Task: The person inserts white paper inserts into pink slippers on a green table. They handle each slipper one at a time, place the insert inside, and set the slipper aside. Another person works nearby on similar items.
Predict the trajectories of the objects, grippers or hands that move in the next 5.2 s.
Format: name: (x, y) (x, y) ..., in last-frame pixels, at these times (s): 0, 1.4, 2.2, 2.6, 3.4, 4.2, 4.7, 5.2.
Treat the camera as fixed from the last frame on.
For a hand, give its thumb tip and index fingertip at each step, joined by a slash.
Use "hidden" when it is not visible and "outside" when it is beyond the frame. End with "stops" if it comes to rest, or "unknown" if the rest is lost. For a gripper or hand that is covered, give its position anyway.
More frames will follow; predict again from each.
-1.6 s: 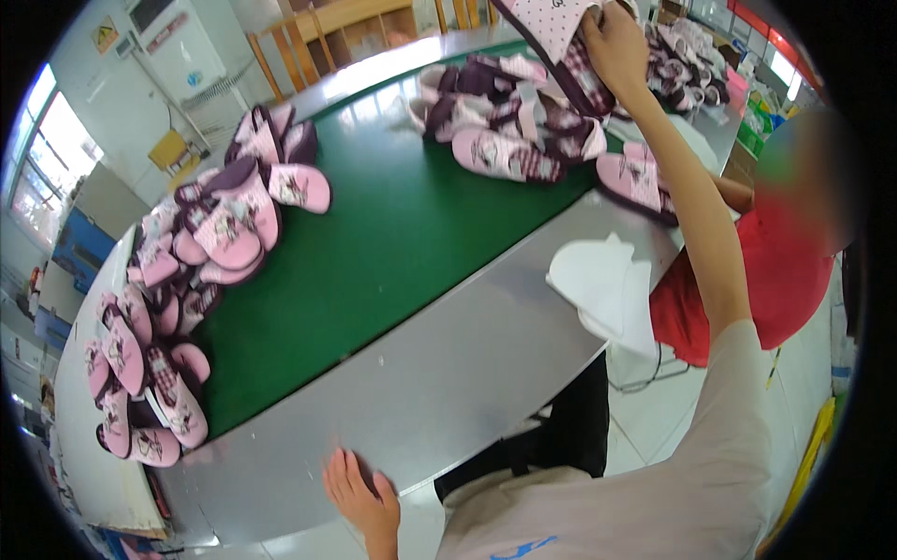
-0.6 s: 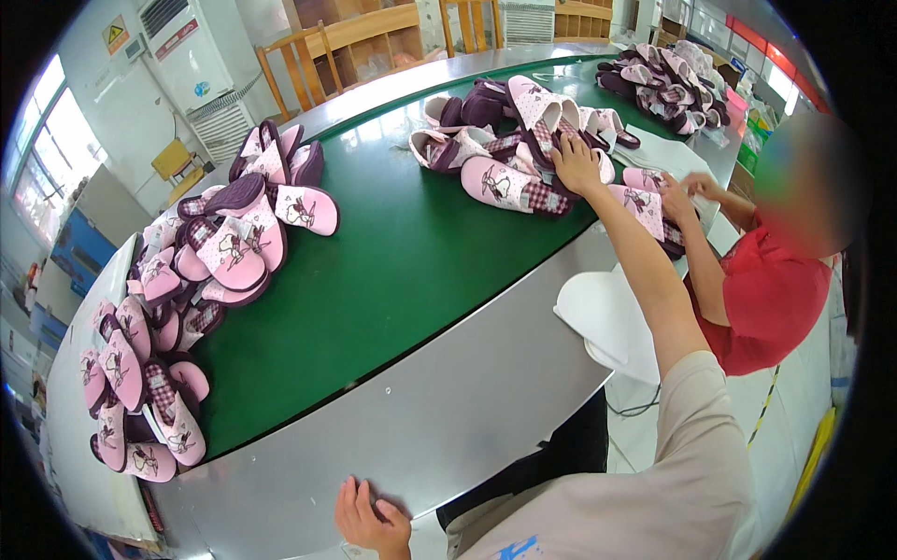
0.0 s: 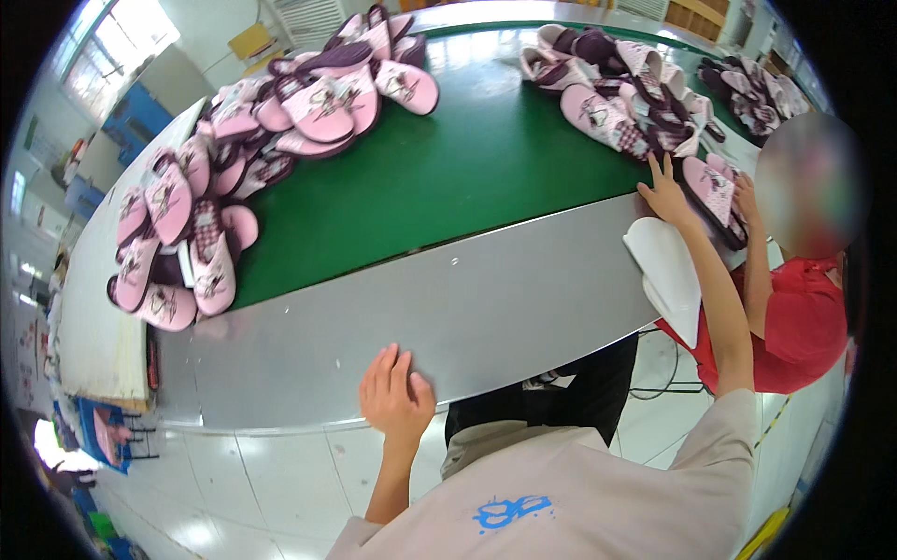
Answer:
pink slipper with plaid insole: (210, 259) (210, 259) (257, 230) (435, 186) (559, 298) (560, 327) (569, 315) (568, 313)
pink slipper with plaid insole: (240, 227) (240, 227) (290, 216) (378, 150) (623, 248) (619, 274) stops
pink slipper with dark purple sole: hidden hidden hidden (411, 101) (364, 188) stops
left hand: (417, 371)/(413, 351) (215, 232)/(198, 241) (235, 226)/(235, 232) (428, 166)/(415, 169) (519, 307)/(537, 256) (543, 355)/(540, 297) (558, 341)/(550, 285) (556, 341)/(552, 287)
right hand: (655, 187)/(663, 159) (573, 308)/(570, 273) (562, 312)/(557, 275) (564, 307)/(569, 267) (648, 265)/(656, 236) (635, 259)/(660, 224) (651, 221)/(656, 214) (661, 212)/(667, 211)

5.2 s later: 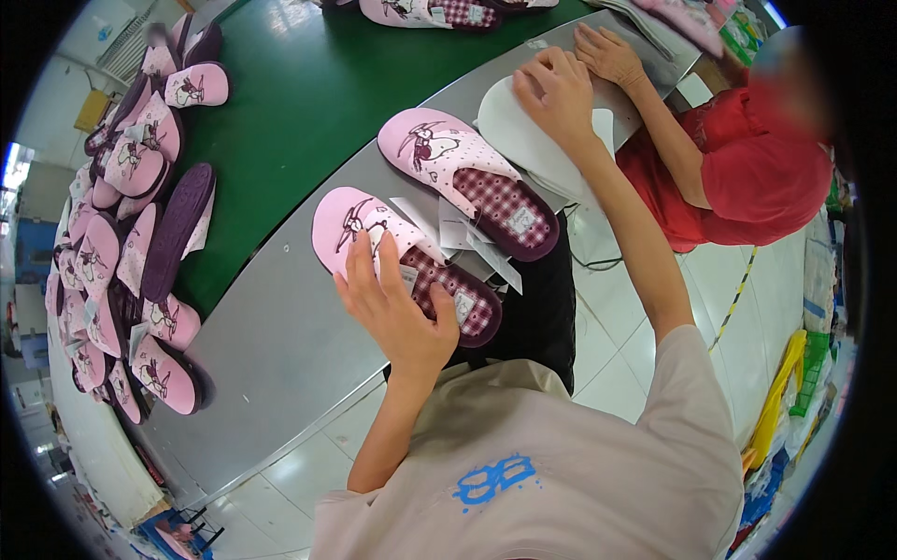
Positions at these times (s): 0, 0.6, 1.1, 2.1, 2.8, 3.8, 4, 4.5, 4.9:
white paper insert: (533, 129) (586, 107) (440, 329) (443, 360) (522, 344) (592, 278) (590, 249) (434, 230) (426, 260)
white paper insert: hidden hidden hidden hidden hidden (614, 264) (577, 209) (474, 55) (511, 84)
left hand: (432, 285)/(387, 234) (426, 309)/(361, 259) (415, 336)/(421, 329) (430, 410)/(375, 239) (527, 378)/(474, 209) (643, 311)/(559, 155) (621, 289)/(539, 150) (412, 275)/(413, 246) (399, 281)/(408, 261)
right hand: (517, 78)/(525, 73) (625, 50)/(603, 45) (495, 310)/(500, 256) (506, 351)/(470, 304) (501, 428)/(482, 327) (598, 315)/(591, 258) (577, 322)/(577, 266) (591, 178)/(567, 127) (510, 147)/(508, 98)

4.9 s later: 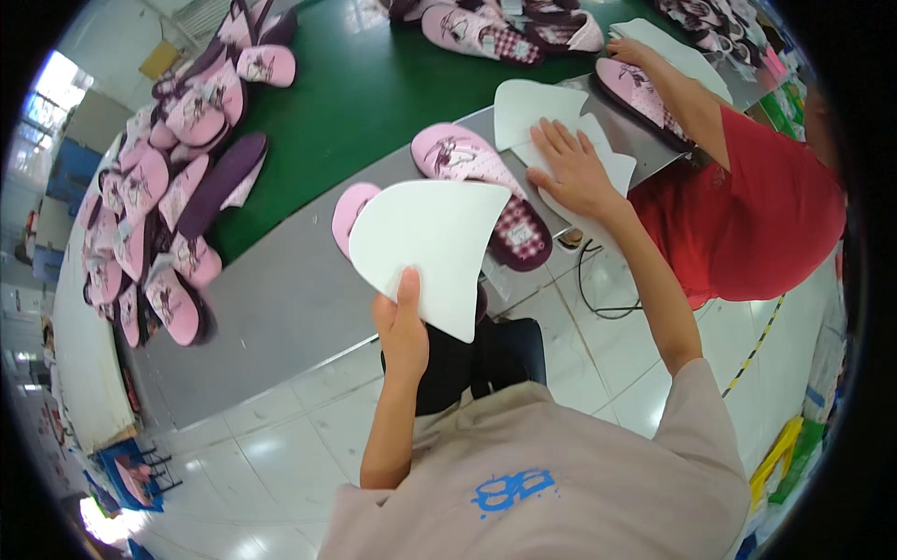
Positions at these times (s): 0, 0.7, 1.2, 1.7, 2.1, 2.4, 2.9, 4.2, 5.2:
pink slipper with plaid insole: (353, 217) (353, 217) (353, 217) (353, 217) (353, 217) (353, 217) (353, 217) (389, 247) (397, 246)
white paper insert: (428, 249) (495, 318) (419, 349) (437, 332) (446, 310) (479, 316) (457, 346) (432, 261) (403, 248)
left hand: (401, 263)/(415, 251) (467, 335)/(444, 257) (403, 360)/(366, 256) (386, 326)/(332, 237) (403, 326)/(404, 279) (398, 308)/(419, 268) (394, 331)/(364, 246) (380, 246)/(399, 203) (363, 203)/(378, 204)
right hand: (531, 175)/(536, 130) (533, 317)/(543, 285) (509, 364)/(491, 335) (472, 369)/(488, 320) (483, 360)/(495, 312) (493, 358)/(496, 323) (535, 332)/(525, 302) (424, 278)/(434, 259) (424, 295)/(422, 282)

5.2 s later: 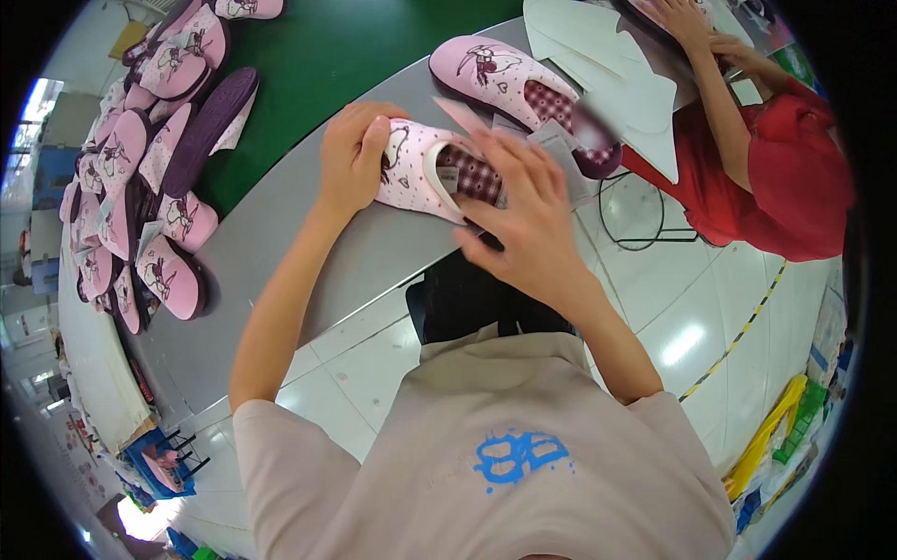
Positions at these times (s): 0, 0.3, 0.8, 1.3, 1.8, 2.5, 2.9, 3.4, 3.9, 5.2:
pink slipper with plaid insole: (428, 171) (441, 179) (446, 206) (438, 210) (426, 180) (437, 199) (452, 204) (459, 215) (460, 225) (461, 236)
white paper insert: (440, 171) (451, 179) (492, 220) (482, 217) (451, 188) (495, 200) (525, 208) (524, 225) hidden hidden
left hand: (385, 123)/(401, 125) (350, 110)/(366, 102) (376, 195)/(389, 172) (350, 216)/(369, 177) (323, 191)/(351, 167) (345, 209)/(361, 176) (360, 210)/(384, 175) (399, 236)/(408, 183) (405, 268)/(416, 189) (397, 256)/(424, 204)
right hand: (469, 226)/(466, 210) (439, 227)/(438, 191) (456, 269)/(443, 241) (449, 250)/(443, 259) (531, 165)/(472, 190) (482, 205)/(454, 208) (520, 223)/(490, 207) (453, 295)/(432, 232) (424, 299)/(408, 259) (443, 322)/(412, 286)

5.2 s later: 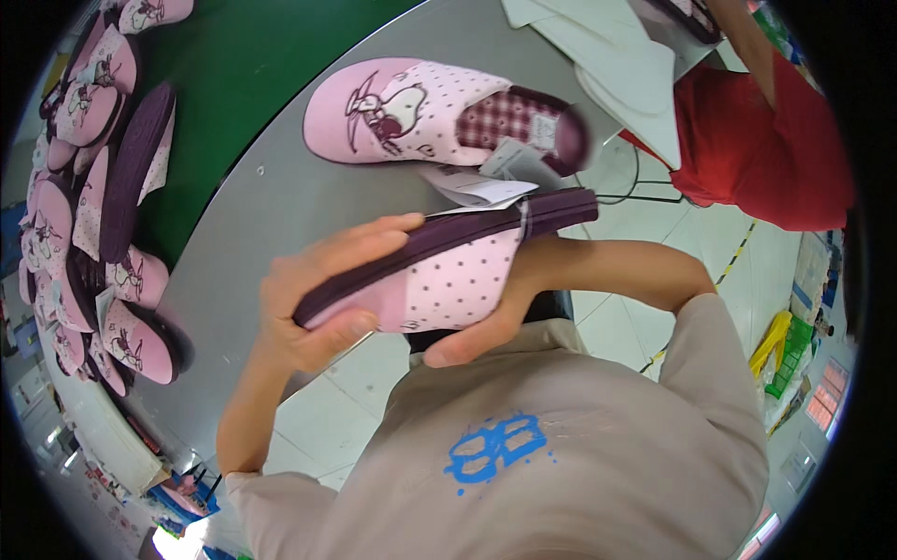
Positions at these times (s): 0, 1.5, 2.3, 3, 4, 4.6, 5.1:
pink slipper with plaid insole: (442, 266) (416, 237) (407, 244) (416, 304) (416, 304) (411, 243) (407, 239)
white paper insert: (554, 11) outside outside (653, 156) (556, 362) (593, 206) (563, 170)
left hand: (371, 316)/(392, 241) (396, 263)/(382, 170) (401, 258)/(381, 200) (469, 371)/(323, 179) (497, 364)/(324, 176) (421, 246)/(420, 225) (435, 244)/(426, 229)
right hand: (435, 363)/(391, 322) (546, 10)/outside outside (671, 236)/(666, 185) (606, 368)/(580, 281) (593, 215)/(602, 166) (565, 168)/(574, 141)

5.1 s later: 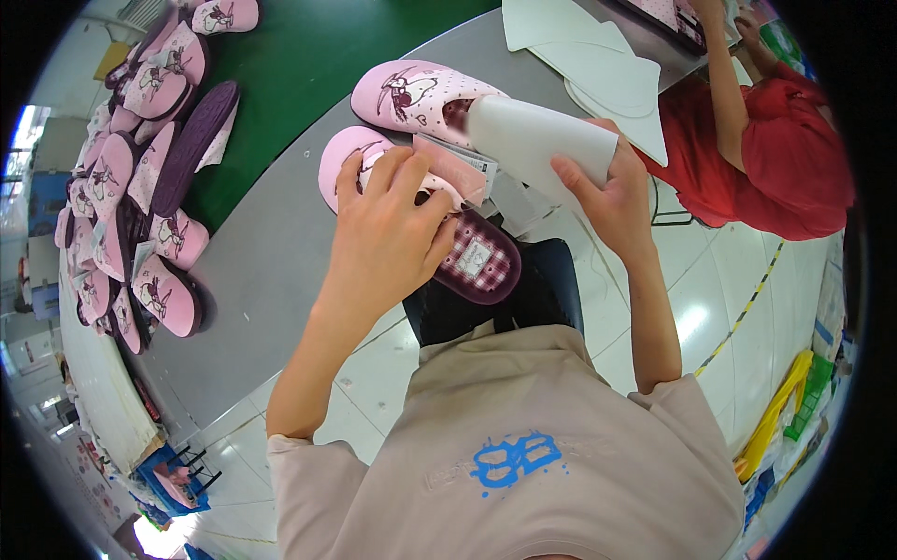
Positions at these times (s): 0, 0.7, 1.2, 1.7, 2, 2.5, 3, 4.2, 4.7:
pink slipper with plaid insole: (432, 106) (448, 108) (443, 103) (460, 106) (464, 109) (460, 111) (453, 110) (447, 96) (449, 98)
white paper insert: (540, 147) (553, 142) (530, 127) (513, 126) (508, 130) (504, 120) (467, 109) hidden (474, 99)
left hand: (445, 223)/(438, 208) (430, 137)/(430, 67) (433, 137)/(445, 76) (421, 107)/(429, 71) (414, 97)/(426, 70) (429, 109)/(426, 72) (412, 75)/(422, 67) (406, 60)/(416, 64) (394, 63)/(394, 70)
right hand: (555, 161)/(565, 143) (570, 173)/(578, 146) (552, 151)/(558, 127) (531, 152)/(539, 138) (536, 161)/(563, 161) (518, 144)/(531, 133) (465, 123)/(484, 109) (454, 108)/(446, 93) (465, 132)/(477, 99)

